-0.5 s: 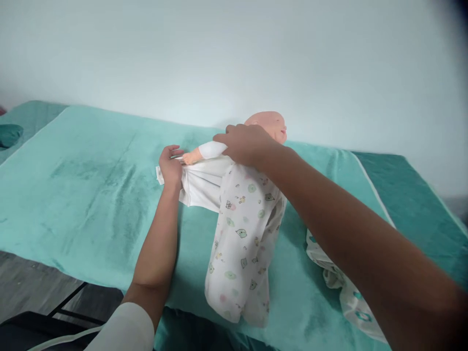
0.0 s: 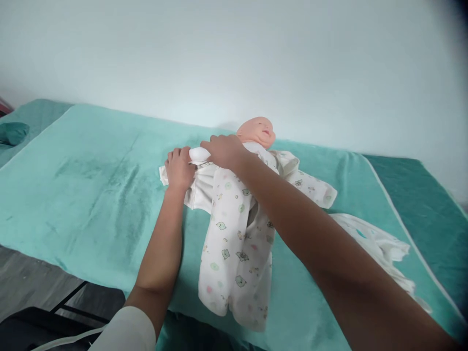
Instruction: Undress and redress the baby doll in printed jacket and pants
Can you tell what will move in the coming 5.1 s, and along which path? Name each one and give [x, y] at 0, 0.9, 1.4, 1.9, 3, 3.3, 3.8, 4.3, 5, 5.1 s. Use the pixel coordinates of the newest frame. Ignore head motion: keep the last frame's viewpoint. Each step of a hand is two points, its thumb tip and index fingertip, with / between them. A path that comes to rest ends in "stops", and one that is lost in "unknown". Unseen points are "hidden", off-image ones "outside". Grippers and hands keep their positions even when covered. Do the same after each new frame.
baby doll: [247, 164] [249, 172] [241, 164] [231, 161] [223, 160] [228, 167] [228, 172] stops
white jacket with small pastel print: [201, 187] [293, 195] [284, 198] [278, 198] [273, 194] [275, 199] [286, 206] stops
white pants with small pastel print: [237, 246] [237, 246] [237, 246] [237, 246] [237, 246] [237, 246] [237, 246] [225, 245] [226, 252] [226, 252]
left hand: [188, 164]/[190, 149] [220, 160]/[231, 148] [278, 171]/[278, 167] [270, 170]/[273, 164] [257, 160]/[265, 153] [259, 165]/[262, 158] [219, 169]/[211, 158] [222, 174]/[213, 173] [223, 175]/[217, 177] [223, 176]/[215, 179]
right hand: [209, 157]/[206, 151] [278, 174]/[279, 160] [289, 175]/[286, 161] [290, 176]/[282, 163] [311, 174]/[313, 161] [316, 172]/[318, 163] [249, 177]/[245, 163] [221, 180]/[232, 159] [227, 179]/[240, 183] [229, 179]/[241, 183]

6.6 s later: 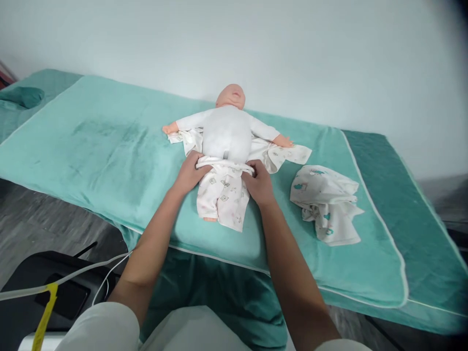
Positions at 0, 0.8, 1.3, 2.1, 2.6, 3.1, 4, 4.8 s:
baby doll: [227, 132] [227, 132] [227, 132] [227, 132] [227, 132] [227, 132] [227, 132] [217, 119]
white pants with small pastel print: [223, 193] [221, 200] [225, 206] [206, 235] [158, 196] [150, 121] [180, 184] [182, 179]
left hand: [210, 166]/[205, 162] [214, 233]/[211, 185] [207, 205]/[214, 198] [178, 175]/[179, 165] [139, 103]/[84, 97] [188, 153]/[182, 131] [190, 164]/[187, 155] [218, 124]/[218, 128]
right hand: [242, 173]/[245, 171] [219, 231]/[236, 189] [235, 215]/[243, 205] [202, 193]/[245, 185] [199, 123]/[258, 142] [163, 17]/[169, 50] [205, 159]/[203, 161] unknown

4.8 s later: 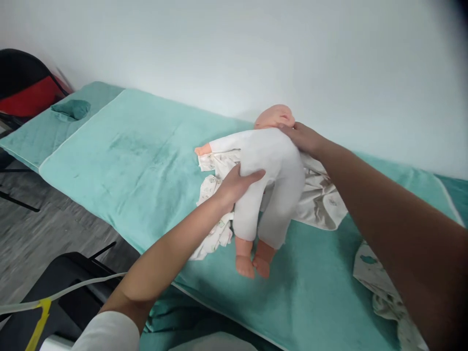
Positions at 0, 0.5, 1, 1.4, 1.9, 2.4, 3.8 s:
baby doll: [269, 161] [195, 125] [182, 125] stops
white jacket with small pastel print: [318, 200] [318, 200] [318, 200] [318, 200] [280, 191] [349, 330] [287, 257]
white pants with small pastel print: [214, 222] [214, 222] [214, 222] [181, 203] [203, 250] [246, 238] [212, 238]
left hand: [270, 169]/[264, 167] [187, 131]/[191, 138] [166, 130]/[170, 138] [187, 206]/[176, 188] [223, 250]/[225, 243] [277, 221]/[279, 214] [246, 264]/[238, 231]

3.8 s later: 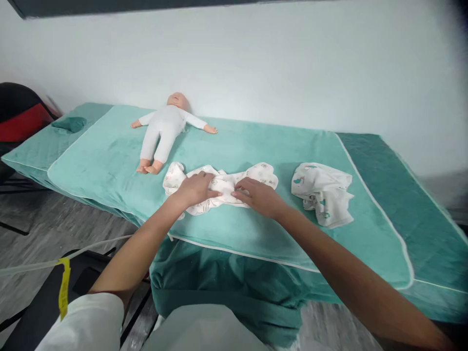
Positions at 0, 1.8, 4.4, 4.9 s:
white jacket with small pastel print: [245, 183] hidden [67, 328] [68, 327]
white pants with small pastel print: [199, 190] hidden [64, 335] [64, 335]
right hand: [233, 194]/[236, 192] [187, 252]/[184, 247] [204, 255]/[199, 257] [204, 256]/[199, 258]

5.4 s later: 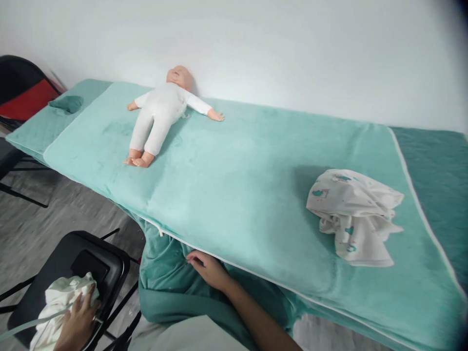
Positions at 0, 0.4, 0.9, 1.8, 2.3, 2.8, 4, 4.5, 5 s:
white jacket with small pastel print: [64, 302] [63, 303] [63, 304] [57, 311] [72, 309] stops
white pants with small pastel print: [58, 310] [58, 311] [56, 312] [51, 320] [62, 317] stops
left hand: [84, 320]/[99, 302] [85, 320]/[99, 302] [85, 316]/[97, 303] [96, 299]/[99, 291] [124, 281]/[127, 277] [136, 292]/[146, 278] [133, 346]/outside [162, 295]/[163, 300] [185, 277]/[185, 272]
right hand: [191, 260]/[186, 261] [191, 260]/[186, 261] [190, 261]/[186, 262] [190, 261]/[185, 262] [190, 261]/[185, 262] [191, 276]/[186, 273] outside outside [215, 268]/[212, 264]

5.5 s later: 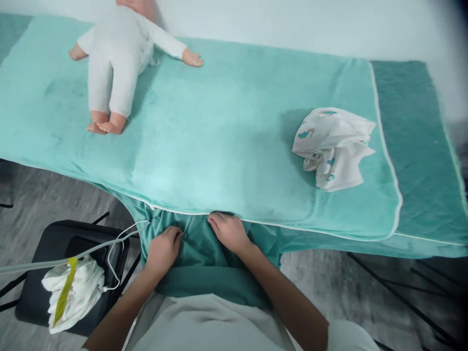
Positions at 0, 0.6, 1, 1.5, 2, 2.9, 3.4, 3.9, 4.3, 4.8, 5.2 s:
white jacket with teal print: [334, 145] [334, 145] [328, 141] [413, 111] outside [216, 144] stops
white pants with teal print: hidden hidden hidden hidden [307, 162] [318, 145] [342, 168] [338, 172] [334, 176] [349, 174] outside
left hand: [180, 233]/[181, 236] [201, 219]/[205, 220] [243, 177]/[251, 177] [355, 178]/[361, 140] [323, 120]/[297, 63] [153, 77]/[155, 77] [163, 92]/[164, 87] [174, 102]/[176, 97] [178, 107]/[182, 101] [182, 109]/[187, 100] [206, 89]/[216, 73]
right hand: [211, 219]/[211, 222] [308, 238]/[295, 241] [342, 137]/[346, 127] outside unknown

